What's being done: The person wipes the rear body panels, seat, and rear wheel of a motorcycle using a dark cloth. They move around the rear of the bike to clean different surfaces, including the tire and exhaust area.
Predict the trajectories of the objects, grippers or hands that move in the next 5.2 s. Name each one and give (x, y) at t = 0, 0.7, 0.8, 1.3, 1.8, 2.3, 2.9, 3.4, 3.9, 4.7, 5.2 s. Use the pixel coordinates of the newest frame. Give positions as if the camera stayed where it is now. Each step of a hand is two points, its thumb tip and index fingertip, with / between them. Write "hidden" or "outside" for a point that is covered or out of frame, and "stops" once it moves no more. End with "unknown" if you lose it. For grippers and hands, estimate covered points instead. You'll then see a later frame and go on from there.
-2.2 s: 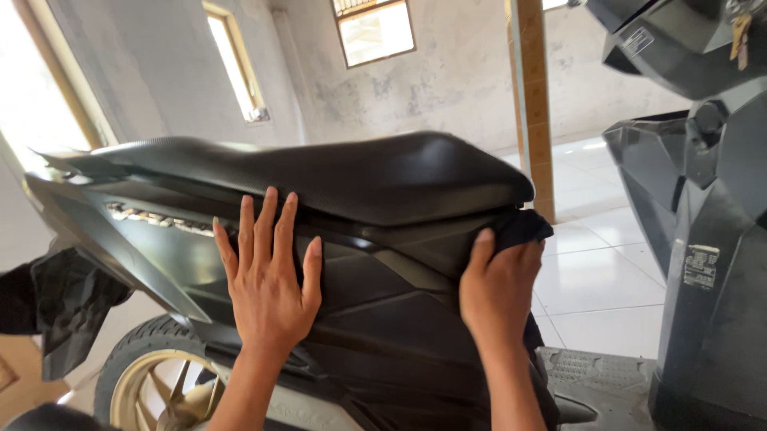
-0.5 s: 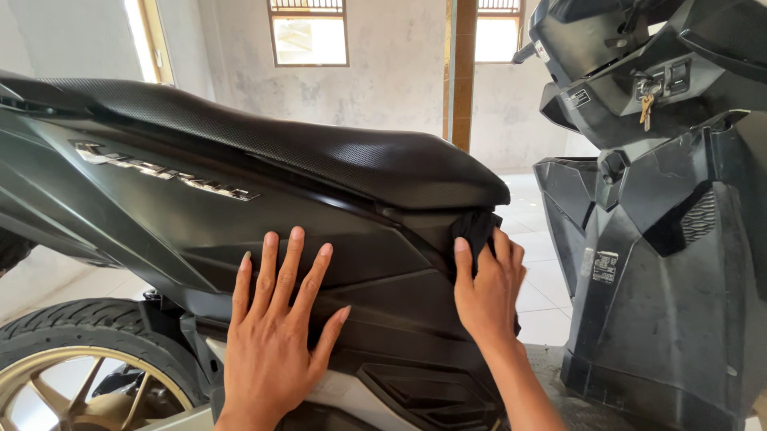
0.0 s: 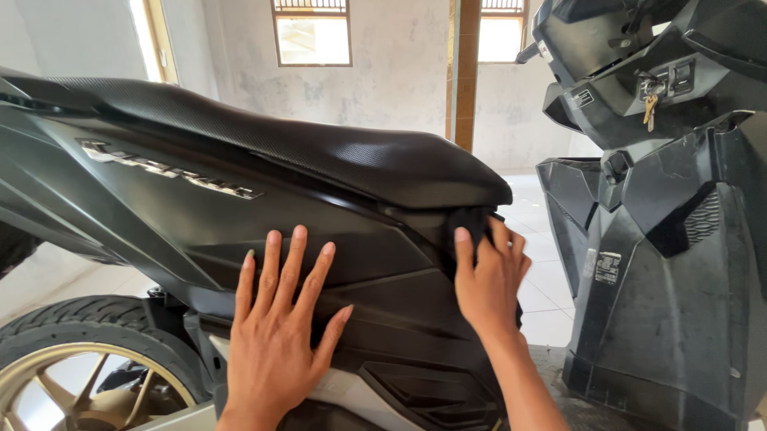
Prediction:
dark wiping cloth: (472, 227) (419, 238) (422, 236) (424, 233) (425, 230) (483, 281) (485, 275) (328, 281) (326, 294) (381, 282) (308, 337)
left hand: (348, 307)/(328, 241) (348, 312)/(329, 245) (348, 312)/(328, 246) (354, 309)/(334, 244) (349, 310)/(330, 244) (356, 307)/(338, 244) (301, 284)/(277, 234) (280, 278)/(254, 225) (272, 266)/(253, 216) (263, 272)/(247, 221) (268, 282)/(249, 233)
right hand: (455, 235)/(463, 235) (397, 254)/(411, 231) (410, 250)/(419, 230) (502, 264)/(477, 268) (397, 247)/(417, 251) (481, 289)/(485, 284) (452, 287)/(484, 265) (308, 328)/(318, 274) (319, 344)/(322, 294) (364, 327)/(378, 286) (299, 385)/(296, 320)

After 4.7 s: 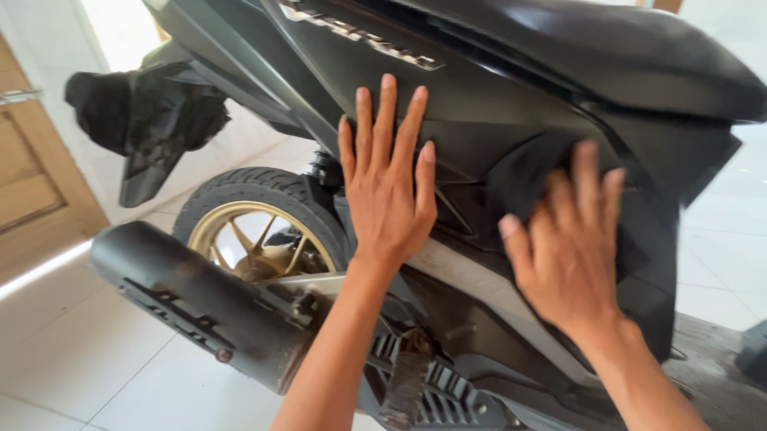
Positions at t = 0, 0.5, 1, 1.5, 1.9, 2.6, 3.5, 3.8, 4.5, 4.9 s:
dark wiping cloth: (533, 182) (454, 216) (478, 316) (430, 161) (588, 179) (425, 158) (535, 150) (421, 100) (371, 22) (352, 11)
left hand: (424, 145)/(419, 89) (424, 158)/(419, 103) (388, 168)/(381, 114) (371, 153)/(368, 121) (377, 165)/(379, 138) (368, 162)/(375, 148) (372, 135)/(328, 89) (372, 137)/(331, 90) (373, 142)/(335, 99) (380, 144)/(343, 98)
right hand: (506, 223)/(526, 188) (441, 255)/(445, 200) (465, 359)/(467, 316) (404, 200)/(429, 164) (560, 195)/(616, 169) (409, 206)/(433, 173) (485, 182)/(536, 136) (404, 147)/(436, 101) (328, 54)/(373, 36) (316, 36)/(366, 19)

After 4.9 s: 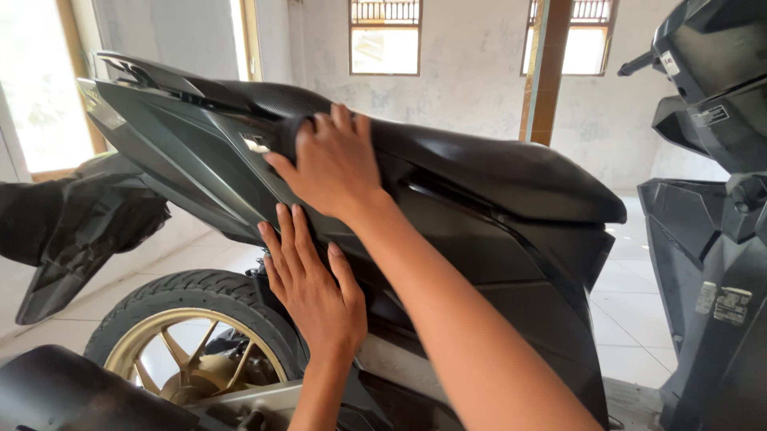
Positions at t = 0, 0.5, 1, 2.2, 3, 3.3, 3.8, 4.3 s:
dark wiping cloth: (300, 134) (505, 226) (452, 204) (574, 236) (588, 301) (452, 264) (509, 285) (540, 336)
right hand: (267, 155)/(311, 138) (474, 257)/(518, 251) (429, 224)/(457, 222) (540, 236)/(569, 217) (552, 316)/(590, 282) (425, 310)/(457, 276) (491, 326)/(517, 312) (532, 372)/(531, 334)

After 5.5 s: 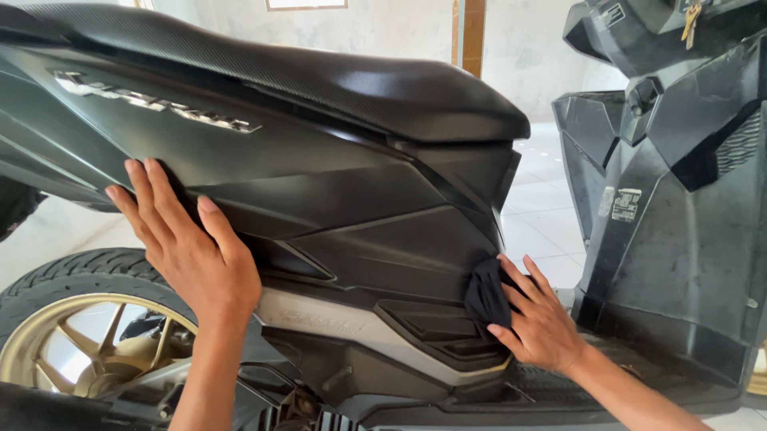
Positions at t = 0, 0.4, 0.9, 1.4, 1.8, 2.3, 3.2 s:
dark wiping cloth: (488, 296) (403, 254) (421, 159) (509, 301) (475, 261) (397, 308) (444, 311)
right hand: (488, 326)/(486, 301) (397, 298)/(397, 260) (391, 181)/(423, 165) (521, 263)/(511, 270) (448, 285)/(476, 246) (407, 341)/(388, 312) (436, 330)/(450, 297)

